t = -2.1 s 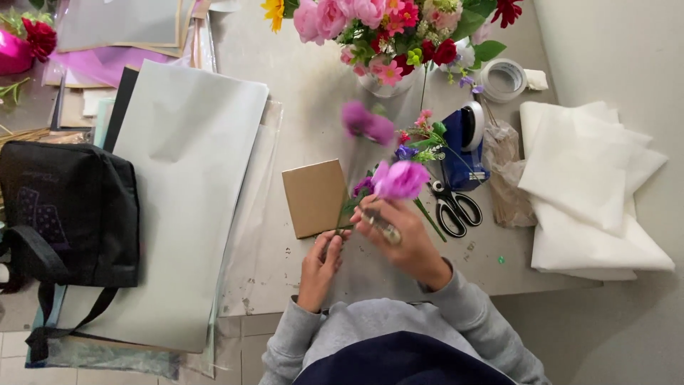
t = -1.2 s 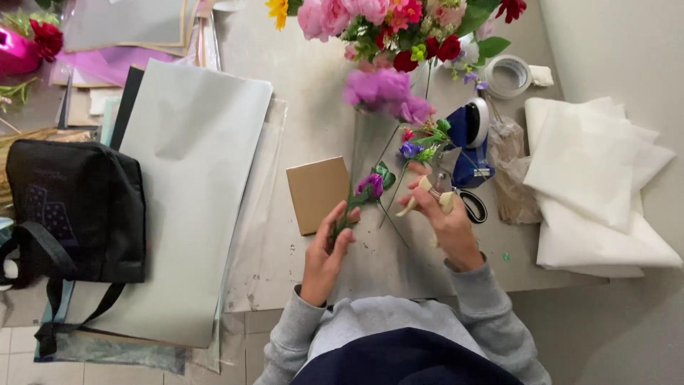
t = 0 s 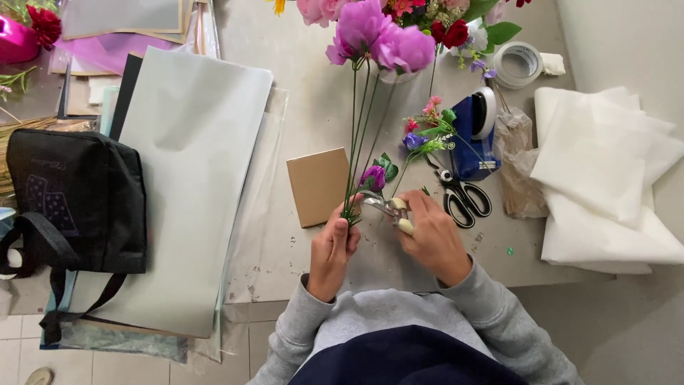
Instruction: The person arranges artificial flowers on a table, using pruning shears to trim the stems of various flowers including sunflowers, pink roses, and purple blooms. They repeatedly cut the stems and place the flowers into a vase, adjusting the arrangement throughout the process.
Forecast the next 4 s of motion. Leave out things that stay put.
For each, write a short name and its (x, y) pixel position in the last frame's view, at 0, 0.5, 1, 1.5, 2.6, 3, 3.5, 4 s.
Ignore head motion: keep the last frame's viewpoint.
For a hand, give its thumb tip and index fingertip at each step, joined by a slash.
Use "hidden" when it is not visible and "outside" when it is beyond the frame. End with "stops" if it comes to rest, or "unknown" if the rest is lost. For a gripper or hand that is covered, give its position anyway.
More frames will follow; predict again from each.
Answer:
cream-handled pruning shears: (393, 211) (380, 221) (370, 227) (375, 229) (370, 231) (378, 230) (366, 244) (367, 235)
purple flower bunch: (361, 118) (360, 127) (361, 145) (364, 146) (370, 162) (374, 155) (353, 170) (345, 167)
single purple flower stem: hidden (433, 97) (438, 110) (444, 107) (393, 98) (443, 119) (425, 140) (398, 130)
left hand: (340, 219)/(359, 196) (353, 223)/(352, 196) (353, 232)/(357, 208) (365, 229)/(371, 214) (362, 232)/(354, 237) (353, 234)/(362, 234) (340, 251)/(346, 250) (333, 245)/(337, 245)
right hand: (392, 223)/(398, 200) (382, 229)/(388, 207) (371, 242)/(379, 222) (365, 243)/(369, 228) (367, 246)/(372, 221) (378, 241)/(382, 221) (366, 248)/(371, 245) (358, 239)/(367, 246)

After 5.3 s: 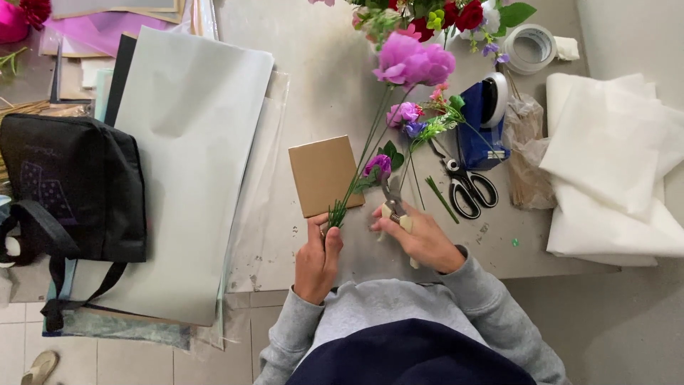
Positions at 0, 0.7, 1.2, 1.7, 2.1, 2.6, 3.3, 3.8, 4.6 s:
cream-handled pruning shears: (394, 212) (388, 204) (386, 208) (423, 196) (467, 193) (501, 203) outside outside outside
purple flower bunch: (374, 134) (381, 131) (373, 140) (292, 147) (277, 167) stops
left hand: (334, 230)/(333, 217) (336, 230)/(332, 218) (336, 226)/(339, 220) (285, 219)/(293, 220) (299, 194)/(271, 176) outside outside outside outside
right hand: (376, 217)/(372, 211) (373, 208)/(383, 202) (372, 211)/(383, 200) (407, 198)/(420, 192) (454, 193)/(464, 195) (486, 200)/(488, 195) (472, 7)/outside outside outside

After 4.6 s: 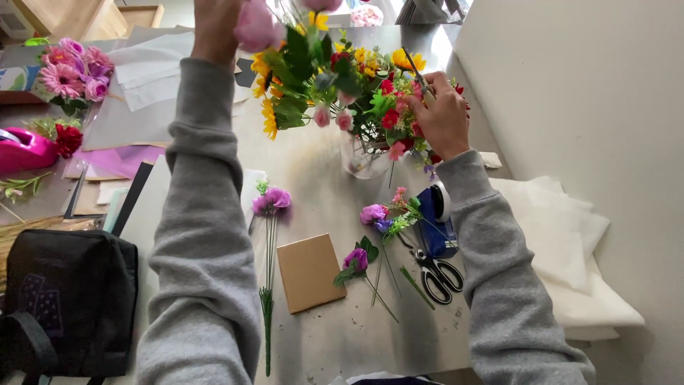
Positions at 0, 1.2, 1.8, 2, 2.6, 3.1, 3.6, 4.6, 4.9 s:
cream-handled pruning shears: (422, 83) hidden hidden hidden hidden (410, 74) (337, 218) (365, 266) (362, 272)
large pink rose bunch: (299, 43) (260, 55) (251, 78) (258, 64) (165, 87) (177, 180) (227, 197) (279, 179) (291, 184)
small pale pink rose bunch: (333, 109) (315, 112) (318, 82) (351, 49) (380, 40) (342, 77) stops
left hand: outside outside/(229, 4) (231, 30)/(235, 27) (227, 20)/(235, 25) (81, 14)/(68, 35) (130, 137)/(144, 122) (57, 170)/(104, 129) (313, 268)/(304, 244) (299, 277)/(302, 255)
right hand: (403, 95)/(419, 85) (344, 94)/(345, 88) (344, 95)/(350, 84) (362, 77)/(369, 69) (389, 75)/(390, 72) (387, 91)/(394, 80) (312, 246)/(319, 232) (346, 260)/(344, 253) (347, 277)/(350, 262)

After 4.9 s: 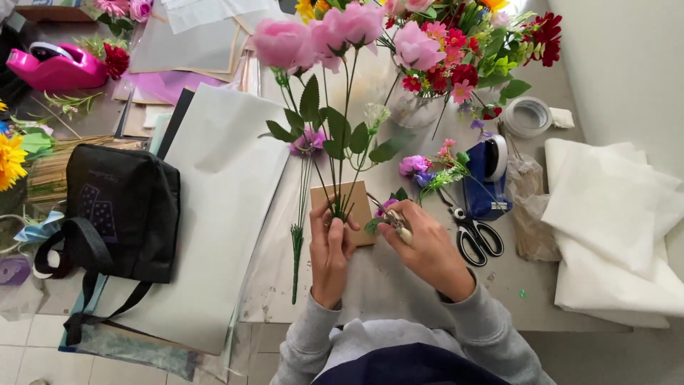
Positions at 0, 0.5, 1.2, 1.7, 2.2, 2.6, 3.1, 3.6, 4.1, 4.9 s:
cream-handled pruning shears: (398, 224) (379, 229) (360, 236) (356, 253) (370, 241) (411, 256) (458, 256) (439, 245) stops
large pink rose bunch: (333, 118) (324, 125) (342, 156) (334, 172) (328, 170) (268, 172) (258, 193) stops
three-bloom sunflower bunch: hidden hidden hidden hidden hidden hidden hidden (336, 0) (336, 0) (327, 27)
small pale pink rose bunch: outside outside outside outside outside outside outside outside outside (434, 34)
single pink rose stem: (401, 86) (430, 197) (423, 146) (406, 171) (399, 139) stops
left hand: (332, 220)/(337, 198) (337, 219)/(341, 199) (340, 226)/(344, 211) (335, 242)/(338, 229) (331, 238)/(334, 225) (300, 239)/(284, 230) (285, 252)/(268, 245) (336, 195)/(328, 178) (447, 95)/(417, 47) (382, 49)/(372, 36)
right hand: (382, 227)/(386, 213) (368, 231)/(380, 214) (359, 244)/(363, 225) (353, 262)/(358, 251) (358, 243)/(368, 248) (394, 265)/(403, 258) (445, 268)/(465, 255) (430, 259)/(447, 238) (449, 82)/(458, 43) (471, 56)/(467, 41)

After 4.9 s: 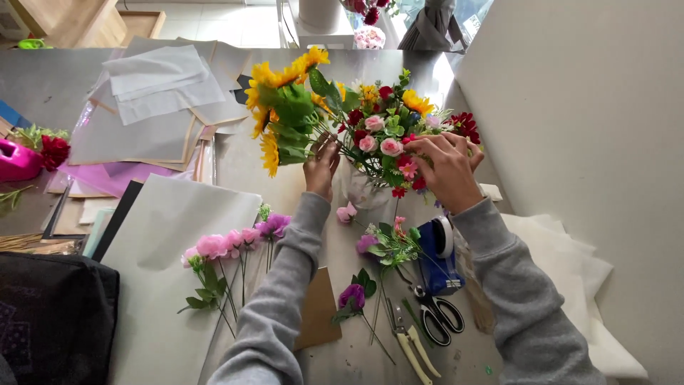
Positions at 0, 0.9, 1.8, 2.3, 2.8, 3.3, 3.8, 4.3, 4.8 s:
three-bloom sunflower bunch: (283, 128) (316, 101) (214, 111) (263, 215) (315, 316) (301, 248) (312, 288) (335, 284) (386, 280)
full sunflower bunch: (291, 86) (426, 64) (388, 117) (376, 157) stops
small pale pink rose bunch: (379, 139) hidden (433, 167) stops
left hand: (335, 146)/(326, 134) (334, 126)/(326, 138) (236, 138)/(234, 126) (262, 234)/(276, 224) (285, 270)/(304, 257) (294, 267)/(305, 255) (304, 281)/(312, 268) (286, 287)/(291, 279) (322, 276)/(325, 272)
right hand: (413, 158)/(408, 146) (377, 130)/(385, 139) (387, 166)/(388, 152) (386, 245)/(382, 232) (354, 291)/(356, 274) (394, 296)/(397, 284) (388, 300)/(392, 288) (354, 281)/(359, 270) (362, 266)/(349, 266)

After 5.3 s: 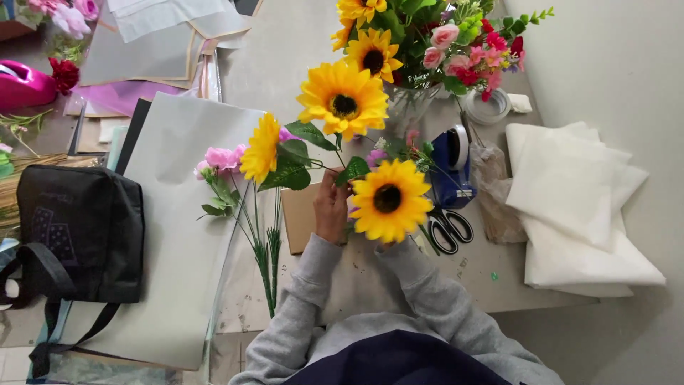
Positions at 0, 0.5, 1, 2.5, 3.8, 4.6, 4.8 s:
cream-handled pruning shears: (406, 240) (406, 240) hidden (379, 225) (395, 224) (353, 233) (353, 234)
three-bloom sunflower bunch: (331, 155) (322, 122) (323, 154) (254, 166) (306, 135) (338, 153) (331, 159)
left hand: (342, 180)/(346, 173) (319, 186)/(326, 187) (322, 218)/(333, 219) (299, 220)/(305, 217) (315, 208)/(324, 209) (333, 217)/(344, 214) (328, 213)/(345, 211)
right hand: (395, 184)/(381, 169) (376, 182)/(380, 164) (372, 180)/(365, 178) (367, 246)/(370, 242) (387, 241)/(366, 223) (357, 246)/(359, 216) (357, 247)/(361, 220)

